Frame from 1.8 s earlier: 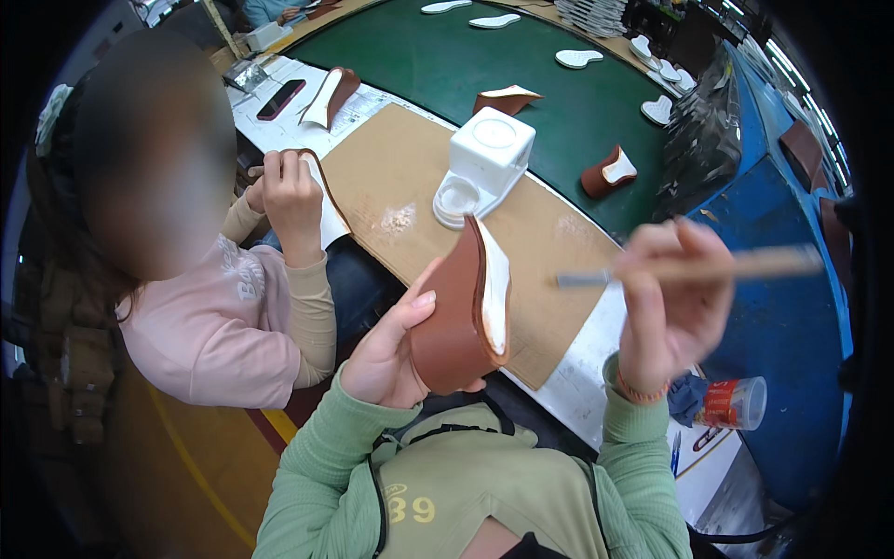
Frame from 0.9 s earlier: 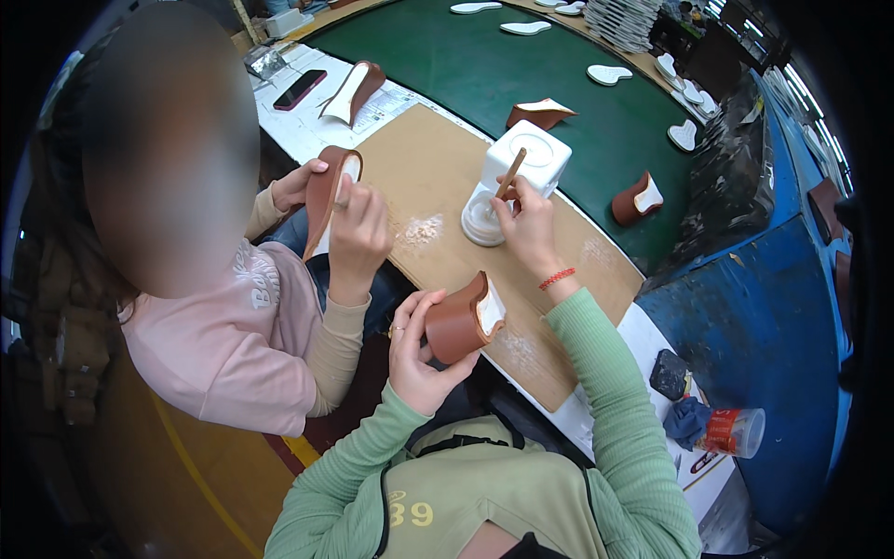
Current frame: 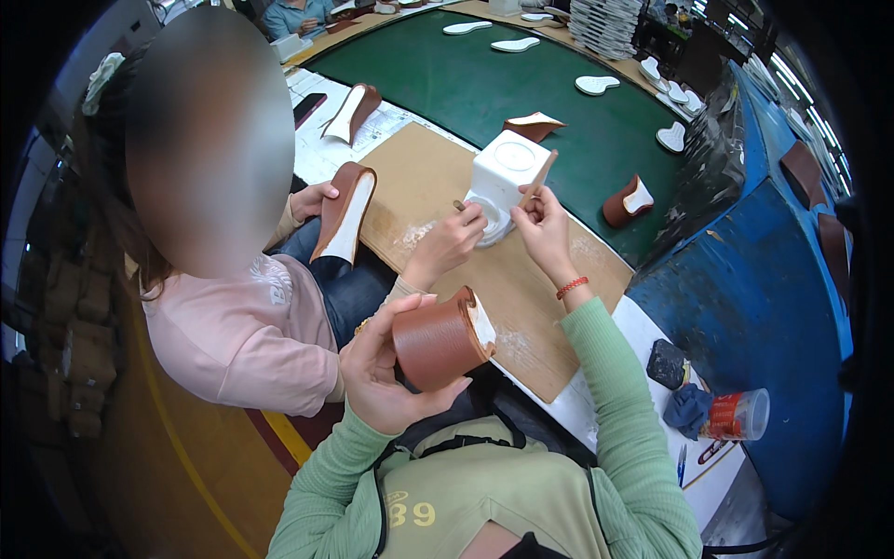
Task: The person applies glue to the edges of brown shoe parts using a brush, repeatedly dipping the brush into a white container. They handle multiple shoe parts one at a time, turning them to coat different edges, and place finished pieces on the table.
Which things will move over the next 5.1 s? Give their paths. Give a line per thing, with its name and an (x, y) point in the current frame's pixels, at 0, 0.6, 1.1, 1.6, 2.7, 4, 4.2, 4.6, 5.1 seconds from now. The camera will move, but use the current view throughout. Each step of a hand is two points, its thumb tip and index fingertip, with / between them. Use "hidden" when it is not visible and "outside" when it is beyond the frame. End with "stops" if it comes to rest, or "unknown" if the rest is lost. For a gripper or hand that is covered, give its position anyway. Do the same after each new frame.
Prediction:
wooden-handled glue brush: (534, 187) (698, 312) (714, 316) (710, 304) (713, 323) (700, 350) (698, 375) (692, 386) (684, 340)
brown wedge shoe sole: (441, 340) (498, 345) (507, 345) (504, 344) (493, 358) (491, 344) (494, 341) stops
left hand: (464, 385)/(418, 296) (513, 384)/(483, 329) (518, 387)/(491, 335) (514, 390)/(490, 336) (503, 392)/(471, 307) (507, 404)/(477, 294) (508, 402)/(482, 297) (503, 383)/(476, 288) (505, 384)/(477, 289)
right hand: (513, 209)/(520, 192) (673, 334)/(711, 246) (686, 337)/(714, 249) (668, 338)/(685, 236) (674, 347)/(709, 241) (634, 378)/(727, 294) (617, 392)/(719, 332) (603, 390)/(707, 353) (622, 356)/(717, 293)

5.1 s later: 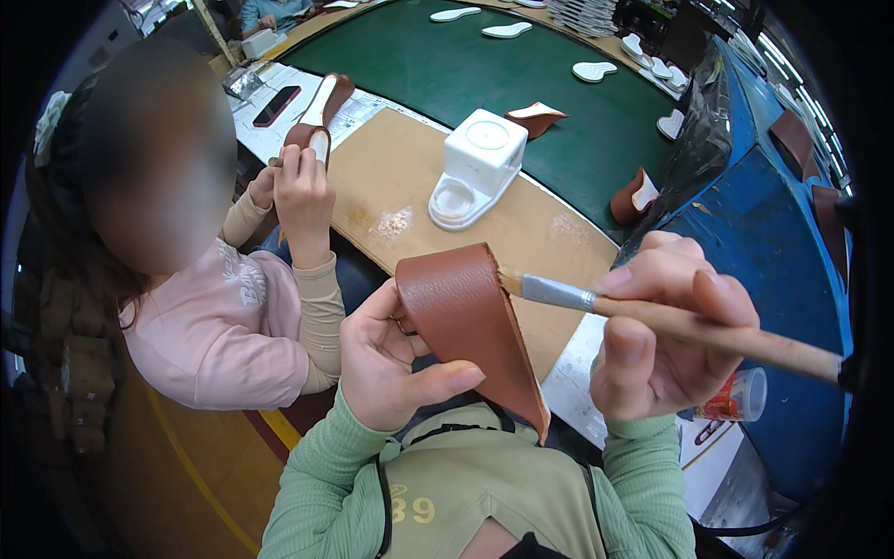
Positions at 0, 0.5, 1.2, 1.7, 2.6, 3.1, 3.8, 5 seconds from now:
wooden-handled glue brush: (673, 323) (677, 354) (675, 346) (664, 378) (550, 189) (494, 183) (493, 195) (611, 288)
brown wedge shoe sole: (469, 327) (469, 322) (474, 320) (470, 317) (439, 343) (425, 342) (377, 323) (417, 326)
left hand: (478, 376)/(447, 275) (478, 372)/(443, 271) (479, 366)/(445, 264) (467, 357)/(440, 261) (396, 311)/(434, 300) (393, 329)/(423, 316) (359, 343)/(358, 284) (444, 384)/(379, 263)
right hand: (601, 343)/(712, 263) (577, 358)/(681, 305) (573, 346)/(674, 302) (553, 364)/(646, 351) (528, 189)/(532, 180) (479, 193)/(491, 177) (488, 195)/(493, 176) (565, 319)/(634, 198)

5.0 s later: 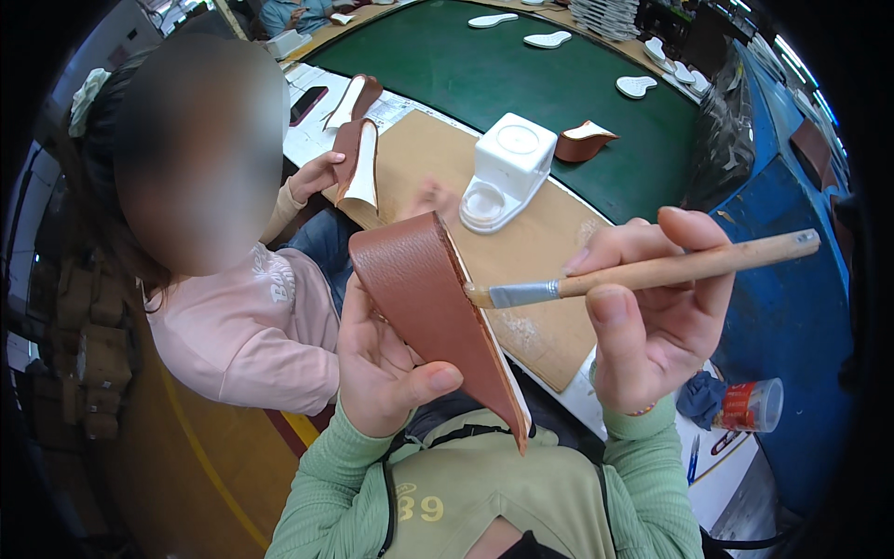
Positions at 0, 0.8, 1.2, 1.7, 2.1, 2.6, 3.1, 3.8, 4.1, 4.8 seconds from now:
wooden-handled glue brush: (645, 274) (667, 337) (660, 294) (662, 327) (671, 350) (560, 174) (509, 171) (520, 181) (624, 280) (663, 311)
brown wedge shoe sole: (439, 310) (434, 302) (437, 297) (430, 286) (423, 280) (413, 315) (397, 325) (367, 278) (378, 258) (392, 263)
left hand: (465, 370)/(401, 245) (459, 363)/(400, 241) (455, 356)/(383, 235) (440, 347)/(375, 228) (435, 330)/(366, 218) (358, 317)/(393, 267) (346, 330)/(396, 266) (361, 316)/(353, 248) (404, 320)/(358, 234) (434, 340)/(364, 232)
right hand: (600, 304)/(668, 186) (597, 362)/(667, 278) (618, 315)/(679, 210) (592, 348)/(666, 274) (593, 374)/(669, 302) (542, 182)/(556, 161) (498, 187)/(504, 172) (508, 186)/(511, 167) (574, 306)/(625, 207) (607, 352)/(657, 244)

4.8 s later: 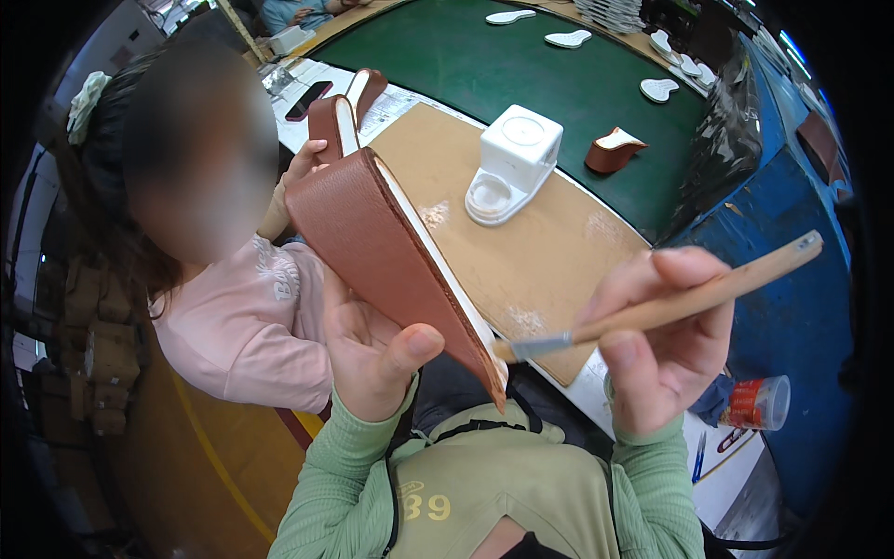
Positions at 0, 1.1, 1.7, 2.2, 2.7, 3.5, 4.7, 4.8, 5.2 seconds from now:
wooden-handled glue brush: (664, 309) (665, 402) (667, 357) (635, 429) (639, 435) (655, 440) (603, 277) (595, 278) (584, 274)
brown wedge shoe sole: (394, 259) (398, 258) (403, 252) (405, 251) (413, 249) (428, 243) (570, 83) (561, 85) (532, 91)
left hand: (434, 335)/(366, 228) (420, 317)/(359, 230) (418, 297)/(365, 224) (399, 268)/(373, 219) (418, 266)/(385, 213) (418, 248)/(414, 209) (575, 92)/(534, 73) (568, 94)/(530, 77) (535, 102)/(498, 97)
right hand: (606, 350)/(658, 240) (576, 399)/(655, 353) (579, 364)/(662, 315) (559, 404)/(647, 424) (574, 423)/(647, 447) (596, 436)/(645, 443) (596, 286)/(600, 273) (588, 286)/(594, 274) (573, 284)/(577, 275)

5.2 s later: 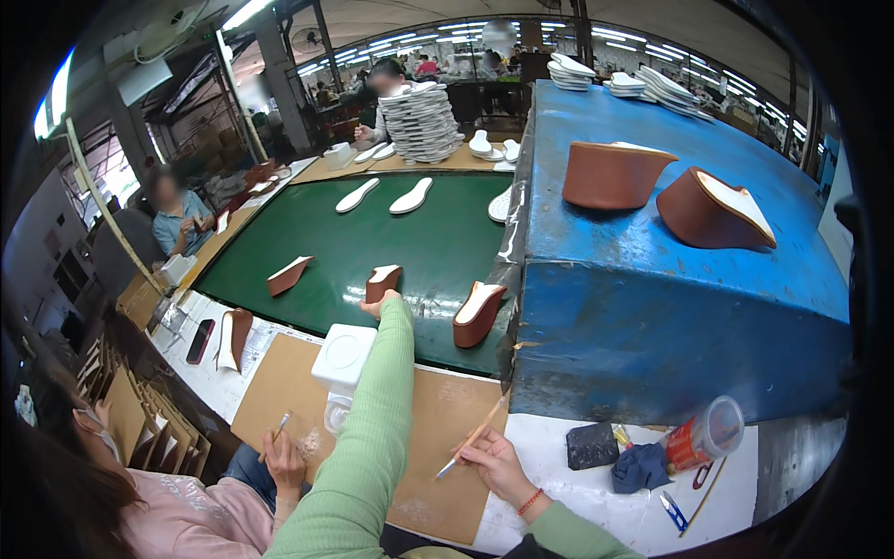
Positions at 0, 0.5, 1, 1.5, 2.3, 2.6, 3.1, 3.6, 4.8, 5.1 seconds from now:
wooden-handled glue brush: (474, 435) (461, 441) (467, 432) (474, 426) (452, 432) stops
brown wedge shoe sole: (383, 284) (406, 305) stops
left hand: (390, 291)/(360, 301) (411, 302)/(384, 298) (360, 539)/(359, 507) outside/(412, 540) (341, 542)/(328, 530) (278, 423)/(270, 415) (274, 415)/(270, 408) (269, 423)/(266, 412) (271, 476)/(265, 464) (308, 534)/(302, 525)
right hand: (466, 449)/(469, 438) (459, 450)/(459, 437) (468, 439)/(462, 425) (475, 429)/(470, 417) (446, 437)/(447, 428) (436, 439)/(440, 434) (440, 441)/(445, 437) stops

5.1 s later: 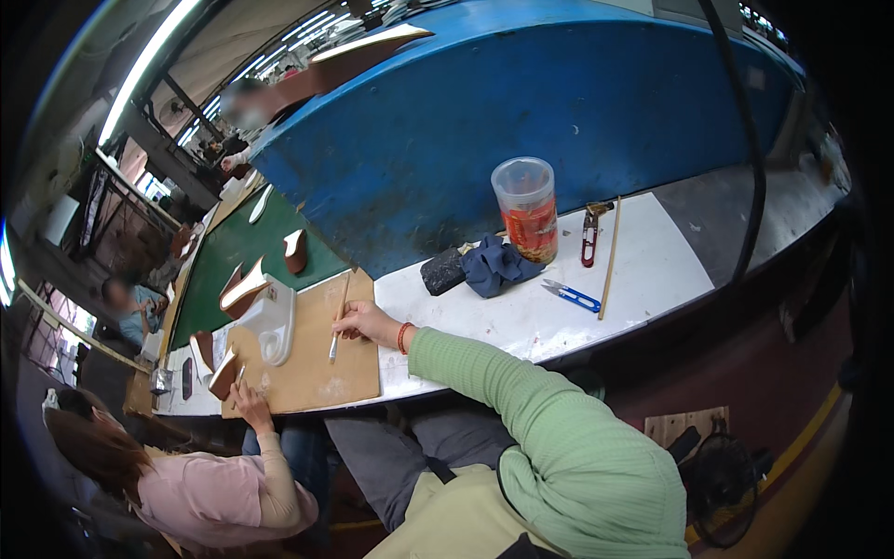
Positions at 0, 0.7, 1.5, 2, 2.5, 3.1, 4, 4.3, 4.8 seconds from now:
wooden-handled glue brush: (339, 317) (352, 315) (161, 339) (107, 270) (121, 269) (151, 269) (314, 226) (313, 211) (301, 238)
brown wedge shoe sole: (244, 289) (244, 289) (244, 289) (244, 289) (244, 289) (244, 289) (265, 291) (219, 281) (363, 457)
left hand: (325, 487)/(318, 481) (301, 431)/(298, 420) (170, 339)/(161, 325) (107, 257)/(98, 250) (130, 261)/(127, 257) (159, 271)/(154, 262) (258, 308)/(253, 286) (242, 278)/(223, 280) (334, 452)/(367, 429)
right hand: (335, 324)/(338, 322) (349, 322)/(348, 318) (314, 355)/(318, 350) (302, 419)/(307, 421) (249, 484)/(252, 476) (277, 384)/(261, 367) (283, 241)/(279, 239) (293, 224)/(300, 219) (291, 240)/(291, 239)

